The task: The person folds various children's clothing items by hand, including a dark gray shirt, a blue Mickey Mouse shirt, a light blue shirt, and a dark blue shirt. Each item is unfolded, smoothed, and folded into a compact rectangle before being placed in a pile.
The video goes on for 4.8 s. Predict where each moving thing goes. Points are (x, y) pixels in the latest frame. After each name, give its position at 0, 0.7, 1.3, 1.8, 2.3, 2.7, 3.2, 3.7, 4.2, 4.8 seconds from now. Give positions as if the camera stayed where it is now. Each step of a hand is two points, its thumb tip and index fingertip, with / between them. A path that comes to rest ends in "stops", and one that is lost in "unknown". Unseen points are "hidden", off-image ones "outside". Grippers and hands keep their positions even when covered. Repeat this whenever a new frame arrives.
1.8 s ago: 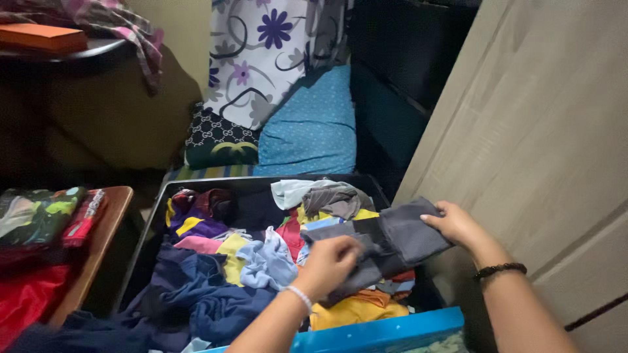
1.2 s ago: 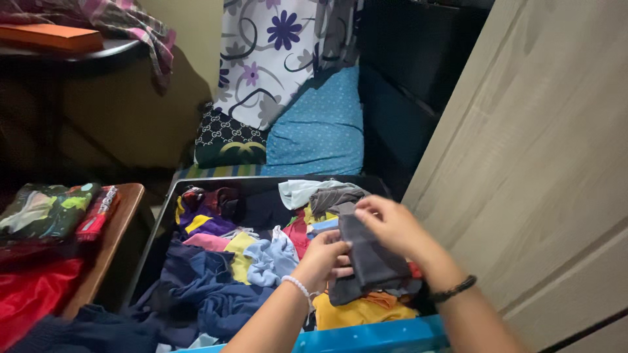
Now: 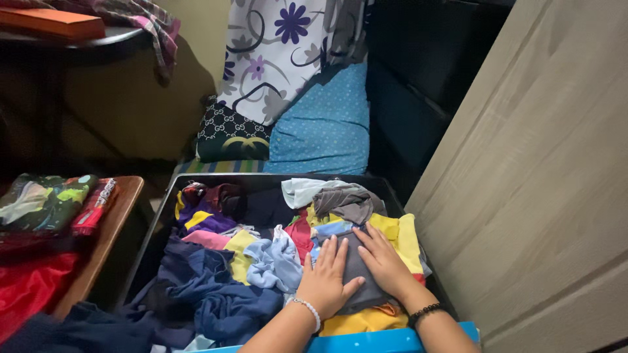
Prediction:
dark gray garment with black band: (355, 273) (333, 238) (344, 243) (364, 177) (356, 174) (356, 184) (346, 191) stops
navy Mickey Mouse shirt: (218, 292) (218, 292) (218, 292) (218, 292) (218, 292) (218, 292) (237, 300) (227, 299) (266, 257) (228, 247)
left hand: (360, 282)/(343, 241) (299, 233)/(341, 237) (302, 215)/(336, 222) (353, 203)/(333, 167) (347, 215)/(337, 189) (256, 245)/(252, 231) (218, 253)/(215, 247) (227, 242)/(223, 237) (252, 254)/(248, 243) (208, 232)/(205, 229)
right hand: (361, 250)/(356, 230) (343, 280)/(343, 251) (360, 250)/(351, 242) (370, 186)/(384, 171) (347, 210)/(354, 191) (347, 213)/(354, 187) (277, 264)/(280, 250) (259, 278)/(256, 250) (303, 239)/(303, 237) (276, 257)/(274, 245)

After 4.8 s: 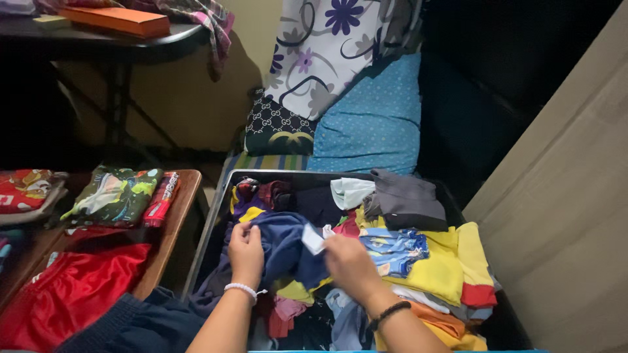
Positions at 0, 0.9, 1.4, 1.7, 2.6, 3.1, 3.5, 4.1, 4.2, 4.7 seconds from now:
navy Mickey Mouse shirt: (289, 250) (331, 237) (343, 260) (346, 265) (307, 260) (316, 266) (335, 264) (335, 264) (330, 261) (326, 267)
left hand: (256, 225)/(253, 222) (291, 309)/(290, 295) (319, 263)/(311, 265) (322, 249)/(318, 250) (312, 257)/(307, 256) (299, 246)/(307, 245) (320, 266)/(312, 256) (307, 235)/(320, 237) (311, 230)/(329, 236) (283, 249)/(300, 215)
right hand: (325, 256)/(323, 244) (401, 250)/(398, 248) (400, 231)/(420, 230) (382, 231)/(393, 225) (325, 263)/(334, 262) (359, 233)/(356, 232) (401, 222)/(384, 227) (374, 247)/(381, 236) (355, 259)/(356, 252) (378, 250)/(368, 228)

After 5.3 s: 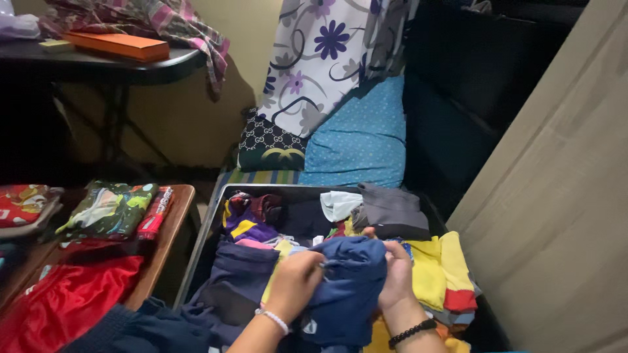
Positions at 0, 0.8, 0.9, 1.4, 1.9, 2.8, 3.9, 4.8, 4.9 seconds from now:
navy Mickey Mouse shirt: (343, 286) (324, 289) (330, 289) (329, 302) (325, 298) (324, 297) (311, 288) (325, 273) (328, 273)
left hand: (320, 269)/(319, 259) (278, 247)/(283, 242) (274, 245)/(281, 244) (314, 267)/(311, 253) (300, 256)/(297, 256) (307, 270)/(301, 262) (265, 236)/(264, 236) (288, 243)/(293, 242) (281, 240)/(288, 245)
right hand: (386, 242)/(371, 231) (334, 261)/(342, 258) (354, 247)/(350, 251) (346, 259)/(345, 261) (331, 278)/(326, 270) (332, 267)/(337, 262) (325, 274)/(330, 265) (315, 282)/(315, 271) (320, 286)/(319, 267)

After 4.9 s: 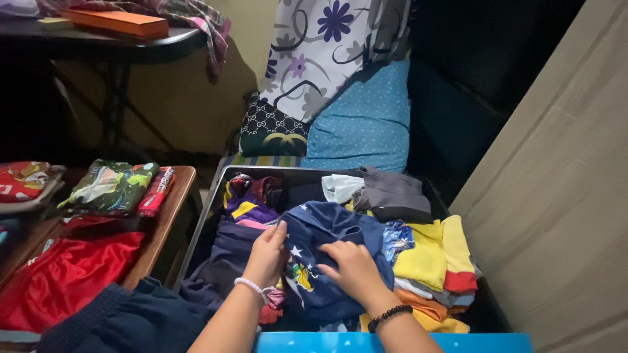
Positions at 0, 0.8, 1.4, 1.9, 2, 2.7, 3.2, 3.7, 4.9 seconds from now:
navy Mickey Mouse shirt: (329, 257) (332, 262) (330, 263) (331, 264) (333, 264) (341, 266) (343, 265) (347, 249) (366, 215)
left hand: (283, 224)/(290, 229) (313, 258)/(302, 256) (288, 229)/(303, 230) (311, 254)/(302, 219) (307, 254)/(302, 218) (310, 248)/(297, 222) (326, 240)/(319, 236) (301, 268)/(290, 249) (282, 185)/(284, 180)
right hand: (321, 269)/(320, 251) (356, 231)/(354, 235) (341, 241)/(346, 230) (329, 256)/(336, 238) (329, 257)/(334, 236) (378, 222)/(371, 226) (351, 218)/(348, 233) (402, 198)/(414, 182) (458, 159)/(458, 148)

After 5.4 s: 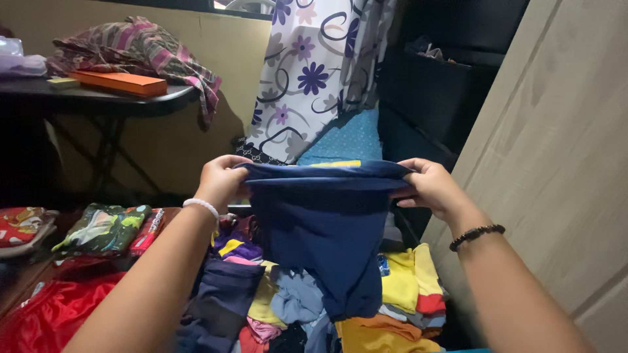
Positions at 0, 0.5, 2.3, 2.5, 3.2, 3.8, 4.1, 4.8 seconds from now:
navy Mickey Mouse shirt: (322, 230) (323, 239) (305, 294) (313, 283) (327, 233) (338, 198) (326, 191) (361, 297)
left hand: (248, 172)/(254, 165) (247, 197)/(247, 199) (209, 325)/(213, 318) (214, 290)/(223, 277) (317, 228)/(323, 210) (241, 154)/(249, 145) (254, 136)/(254, 125) (273, 352)/(292, 346)
right hand: (402, 175)/(391, 168) (397, 203)/(397, 199) (407, 276)/(404, 289) (407, 264)/(405, 272) (333, 173)/(329, 176) (438, 136)/(432, 139) (419, 148)/(416, 147) (479, 343)/(474, 340)

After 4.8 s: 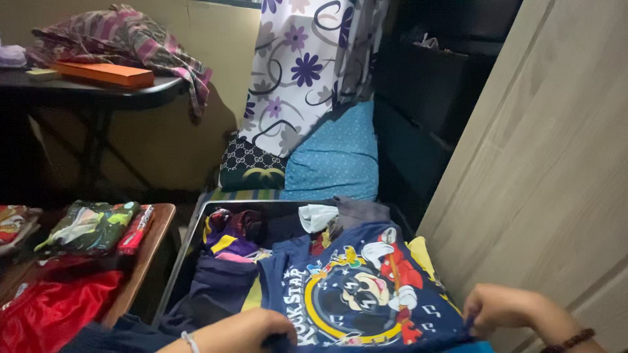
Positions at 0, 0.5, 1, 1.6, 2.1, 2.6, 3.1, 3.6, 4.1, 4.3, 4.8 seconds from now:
navy Mickey Mouse shirt: (358, 292) (356, 302) (352, 303) (348, 295) (342, 197) (347, 263) (344, 255) (358, 299) (356, 277) (356, 278) (350, 280)
left hand: (271, 351)/(290, 344) (255, 289)/(259, 271) (252, 270)/(254, 269) (255, 254)/(264, 253) (236, 196)/(235, 203) (236, 275)/(244, 277) (240, 252)/(255, 238) (234, 287)/(253, 285) (284, 262)/(274, 240) (287, 268)/(273, 250) (292, 267)/(281, 272)
right hand: (477, 335)/(472, 331) (414, 263)/(417, 271) (404, 266)/(410, 270) (424, 236)/(429, 244) (462, 199)/(456, 198) (454, 277)/(445, 262) (458, 252)/(457, 258) (478, 292)/(468, 297) (440, 249)/(449, 251) (433, 250)/(445, 250) (425, 266)/(431, 278)

